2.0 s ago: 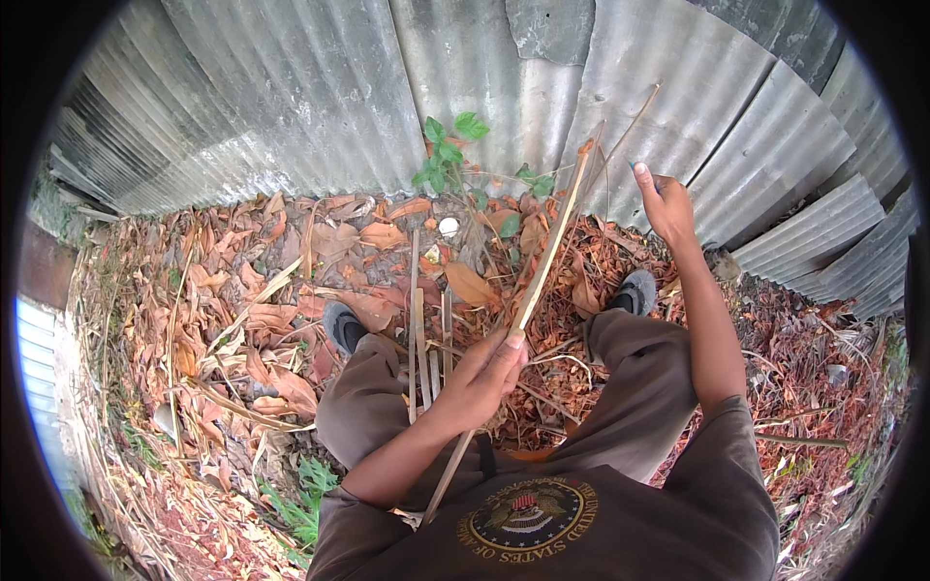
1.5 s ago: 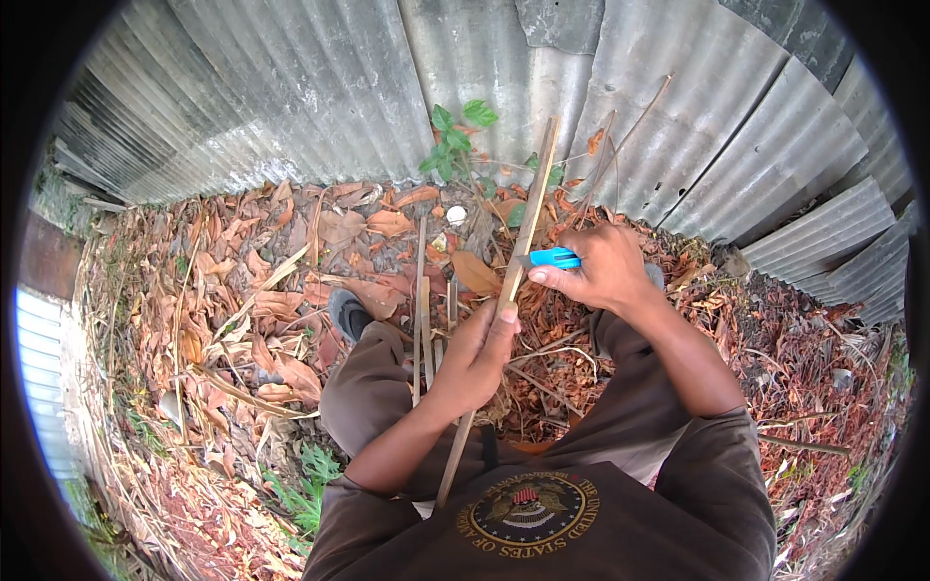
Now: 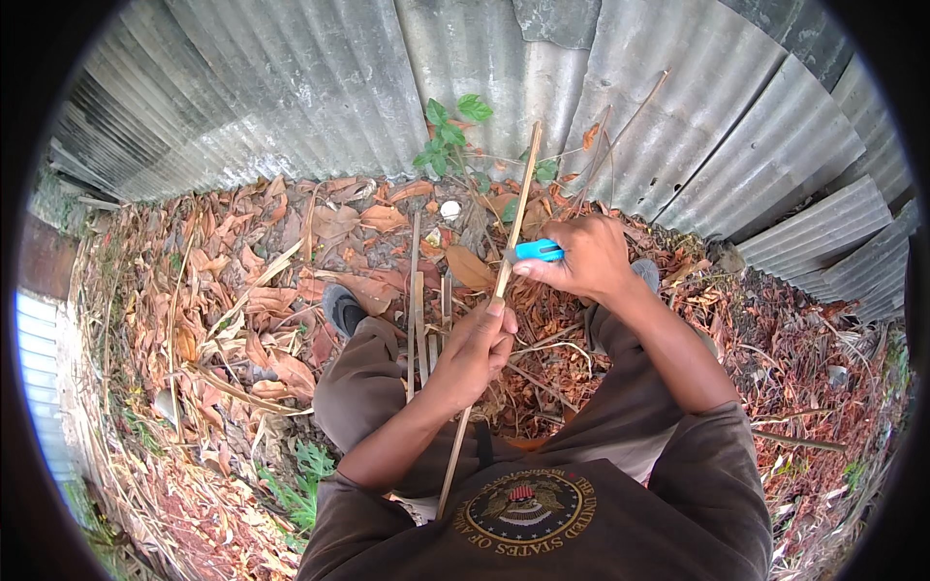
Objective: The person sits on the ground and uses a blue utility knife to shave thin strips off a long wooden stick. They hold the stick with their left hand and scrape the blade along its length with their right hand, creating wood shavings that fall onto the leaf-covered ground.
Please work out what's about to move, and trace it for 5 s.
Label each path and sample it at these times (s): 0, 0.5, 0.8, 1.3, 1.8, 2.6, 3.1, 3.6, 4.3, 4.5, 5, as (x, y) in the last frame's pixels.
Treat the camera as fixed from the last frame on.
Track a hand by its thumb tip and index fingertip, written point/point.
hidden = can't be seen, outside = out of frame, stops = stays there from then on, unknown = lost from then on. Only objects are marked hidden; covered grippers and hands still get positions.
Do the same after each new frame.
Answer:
long wooden stick: (497, 298) (568, 350) (495, 290) (495, 297) (510, 315) (497, 299) (495, 304) (494, 297) (489, 300) (495, 299) (538, 336)
blue utility knife: (542, 251) (660, 156) (600, 198) (550, 253) (576, 186) (546, 247) (546, 235) (626, 172) (541, 224) (547, 214) (645, 154)
left hand: (496, 306)/(513, 334) (558, 367)/(561, 395) (499, 294)/(509, 320) (510, 300)/(511, 319) (524, 320)/(523, 340) (507, 299)/(508, 328) (509, 307)/(507, 330) (496, 306)/(505, 331) (505, 307)/(509, 328) (506, 306)/(508, 328) (539, 347)/(544, 369)
right hand: (517, 276)/(563, 252) (636, 135)/(653, 175) (572, 196)/(600, 214) (522, 275)/(566, 261) (551, 194)/(586, 193) (519, 267)/(556, 255) (519, 259)/(559, 244) (597, 159)/(613, 185) (514, 255)/(553, 235) (519, 233)/(559, 217) (620, 130)/(640, 168)

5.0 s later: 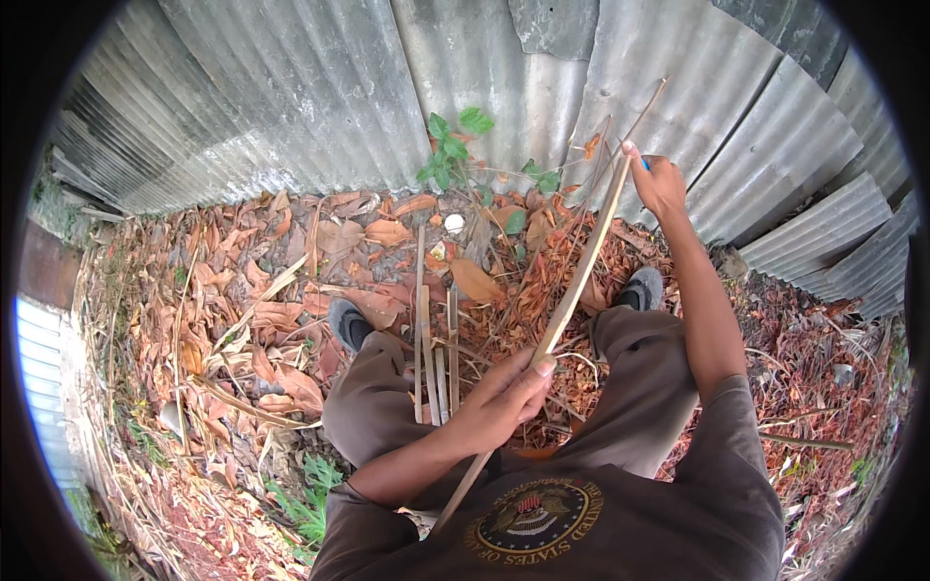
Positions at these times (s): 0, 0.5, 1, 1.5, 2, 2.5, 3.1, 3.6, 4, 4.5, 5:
long wooden stick: (543, 350) (490, 302) (489, 304) (484, 305) (490, 300) (527, 304) (512, 306) (510, 309) (522, 320) (510, 309) (509, 318)
blue utility knife: (645, 164) (554, 241) (539, 259) (530, 249) (538, 230) (608, 195) (568, 245) (573, 182) (598, 219) (571, 250) (569, 191)
left hand: (545, 361)/(550, 383) (476, 296)/(504, 308) (484, 303)/(503, 317) (484, 302)/(497, 317) (493, 289)/(505, 305) (526, 304)/(534, 321) (517, 318)/(513, 316) (520, 324)/(522, 328) (522, 335)/(526, 338) (509, 319)/(519, 328) (501, 318)/(520, 336)
right hand: (620, 141)/(640, 178) (526, 260)/(562, 247) (513, 285)/(552, 261) (508, 275)/(545, 242) (517, 254)/(545, 215) (603, 169)/(626, 224) (547, 265)/(583, 244) (551, 190)/(591, 194) (591, 198)/(615, 243) (550, 273)/(588, 253) (548, 205)/(585, 196)

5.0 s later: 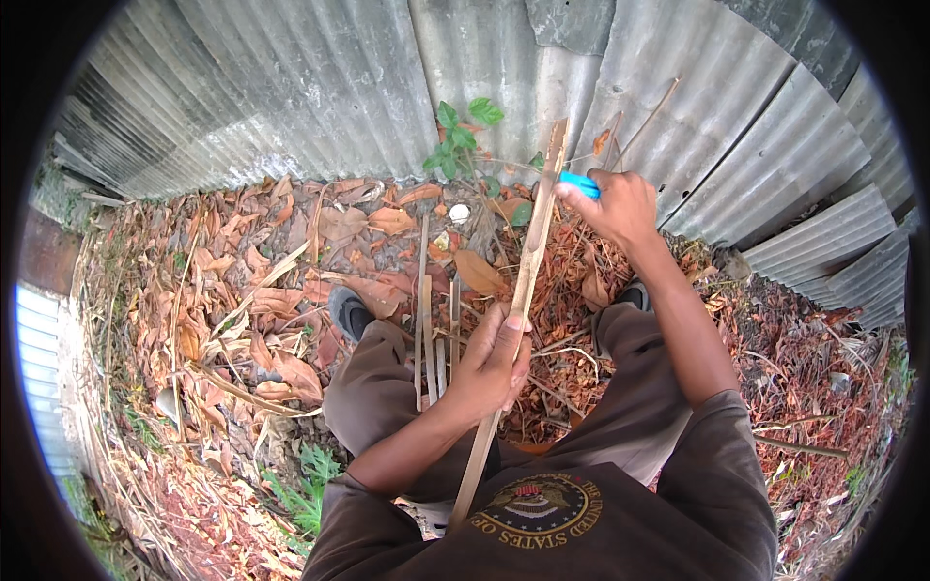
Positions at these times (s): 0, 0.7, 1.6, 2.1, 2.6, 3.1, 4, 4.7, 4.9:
long wooden stick: (519, 311) (538, 322) (512, 284) (527, 290) (538, 314) (531, 326) (562, 382) (545, 327) (552, 318)
blue utility knife: (581, 184) (618, 172) (591, 217) (581, 222) (603, 172) (596, 178) hidden (660, 170) (663, 159)
left hand: (511, 310)/(529, 329) (537, 328)/(544, 344) (511, 282)/(525, 286) (531, 302)/(545, 307) (543, 322)/(552, 336) (537, 328)/(544, 345) (530, 357)/(537, 375) (542, 348)/(546, 368) (546, 327)/(557, 345)
right hand: (560, 198)/(597, 190) (594, 178)/(629, 174) (568, 228)/(587, 217) (558, 238)/(596, 216) (580, 180)/(613, 174) (577, 189)/(606, 178) (627, 154)/(648, 174) (640, 147)/(630, 175) (639, 136)/(642, 159)

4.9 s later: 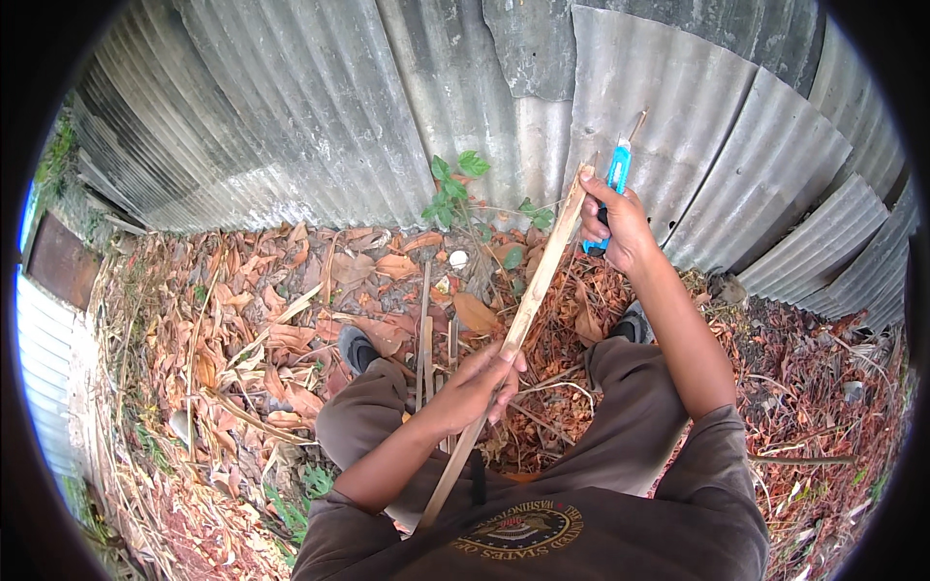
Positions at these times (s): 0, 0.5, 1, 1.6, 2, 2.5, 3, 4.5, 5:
long wooden stick: (513, 343) (491, 310) (482, 298) (487, 302) (504, 318) (494, 327) (471, 311) (488, 327) (474, 314)
blue utility knife: (610, 192) (566, 203) (522, 266) (528, 257) (569, 199) (600, 200) (513, 277) (625, 194) (518, 277)
left hand: (507, 351)/(520, 368) (492, 298)/(506, 294) (484, 289)/(496, 283) (493, 297)/(506, 288) (508, 323)/(518, 309) (501, 332)/(506, 319) (481, 312)/(480, 300) (497, 330)/(501, 318) (485, 314)/(487, 305)
right hand: (586, 174)/(591, 194) (541, 210)/(557, 210) (501, 279)/(535, 262) (506, 279)/(549, 251) (539, 222)/(580, 219) (576, 196)/(608, 218) (492, 300)/(537, 273) (596, 178)/(622, 215) (495, 299)/(533, 278)

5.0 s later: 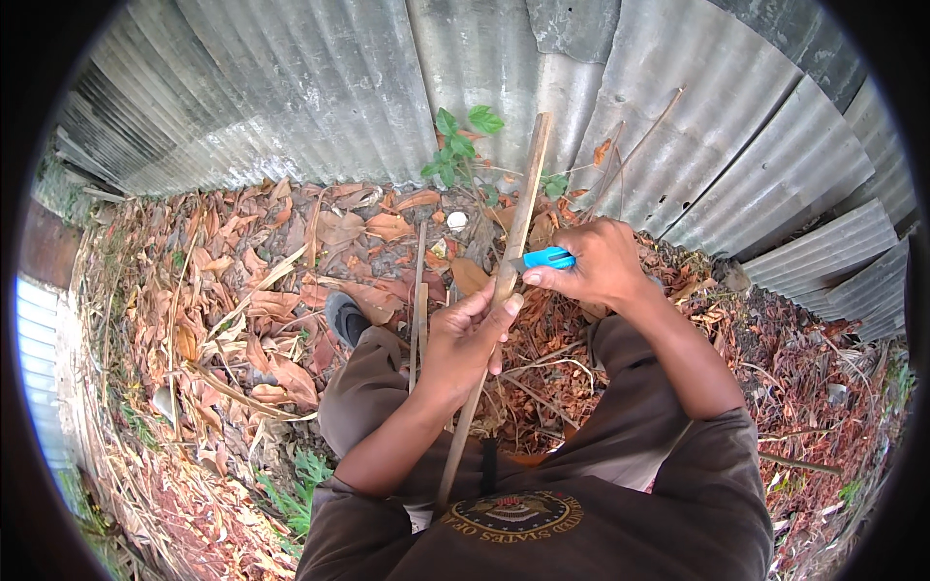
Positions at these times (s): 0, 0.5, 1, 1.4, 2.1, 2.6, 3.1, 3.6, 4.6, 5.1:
long wooden stick: (500, 299) (503, 308) (501, 302) (519, 318) (510, 307) (513, 319) (512, 308) (508, 298) (514, 317) (531, 323)
blue utility knife: (551, 259) (562, 226) (557, 234) (562, 228) (571, 219) (584, 189) (626, 185) (564, 241) (583, 192) (661, 172)
left hand: (516, 303)/(513, 288) (518, 322)/(511, 300) (517, 321)/(506, 288) (528, 334)/(529, 301) (520, 322)/(520, 289) (526, 334)/(524, 299) (519, 316)/(525, 295) (520, 308)/(521, 281) (523, 330)/(525, 300) (529, 336)/(543, 314)
right hand: (525, 284)/(565, 259) (535, 244)/(576, 228) (529, 256)/(578, 231) (632, 151)/(643, 184) (538, 240)/(583, 223) (556, 200)/(598, 200) (599, 182)/(624, 205) (536, 263)/(581, 242) (556, 203)/(597, 198) (635, 151)/(654, 188)

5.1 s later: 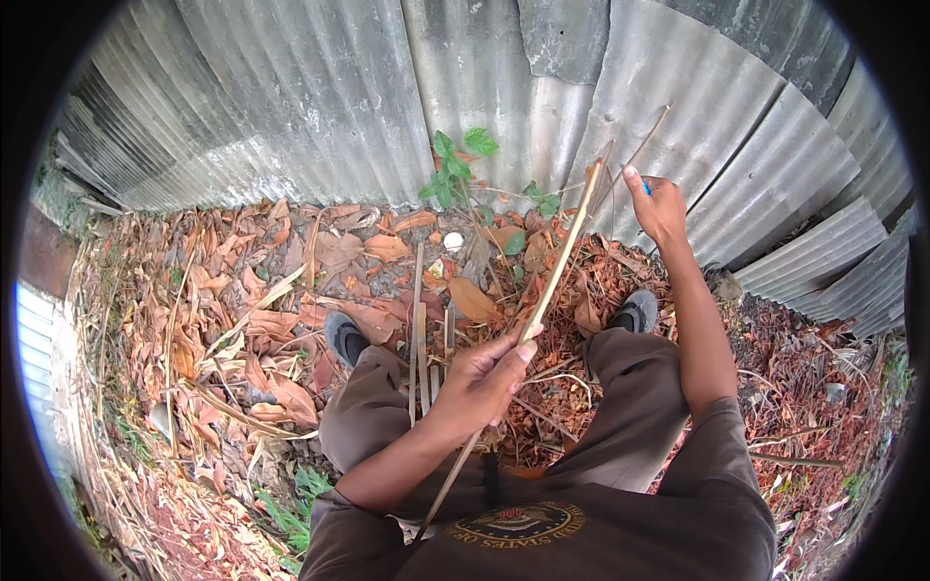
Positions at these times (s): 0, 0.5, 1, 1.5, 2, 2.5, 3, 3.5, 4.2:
long wooden stick: (527, 337) (499, 317) (515, 337) (492, 316) (497, 318) (519, 336) (496, 326) (507, 324) (486, 322)
blue utility knife: (647, 187) (543, 271) (580, 189) (562, 229) (541, 274) (585, 199) (592, 214) (559, 235) (531, 280)
left hand: (526, 349)/(538, 328) (498, 320)/(513, 302) (521, 346)/(528, 323) (486, 308)/(517, 312) (483, 304)/(509, 332) (516, 328)/(530, 357) (491, 317)/(508, 345) (508, 326)/(519, 348) (494, 329)/(499, 341)
right hand: (621, 169)/(640, 203) (516, 298)/(562, 272) (553, 203)/(586, 207) (593, 182)/(609, 215) (518, 295)/(561, 276) (561, 204)/(595, 203) (566, 219)/(598, 231) (531, 252)/(570, 241) (508, 309)/(547, 270)

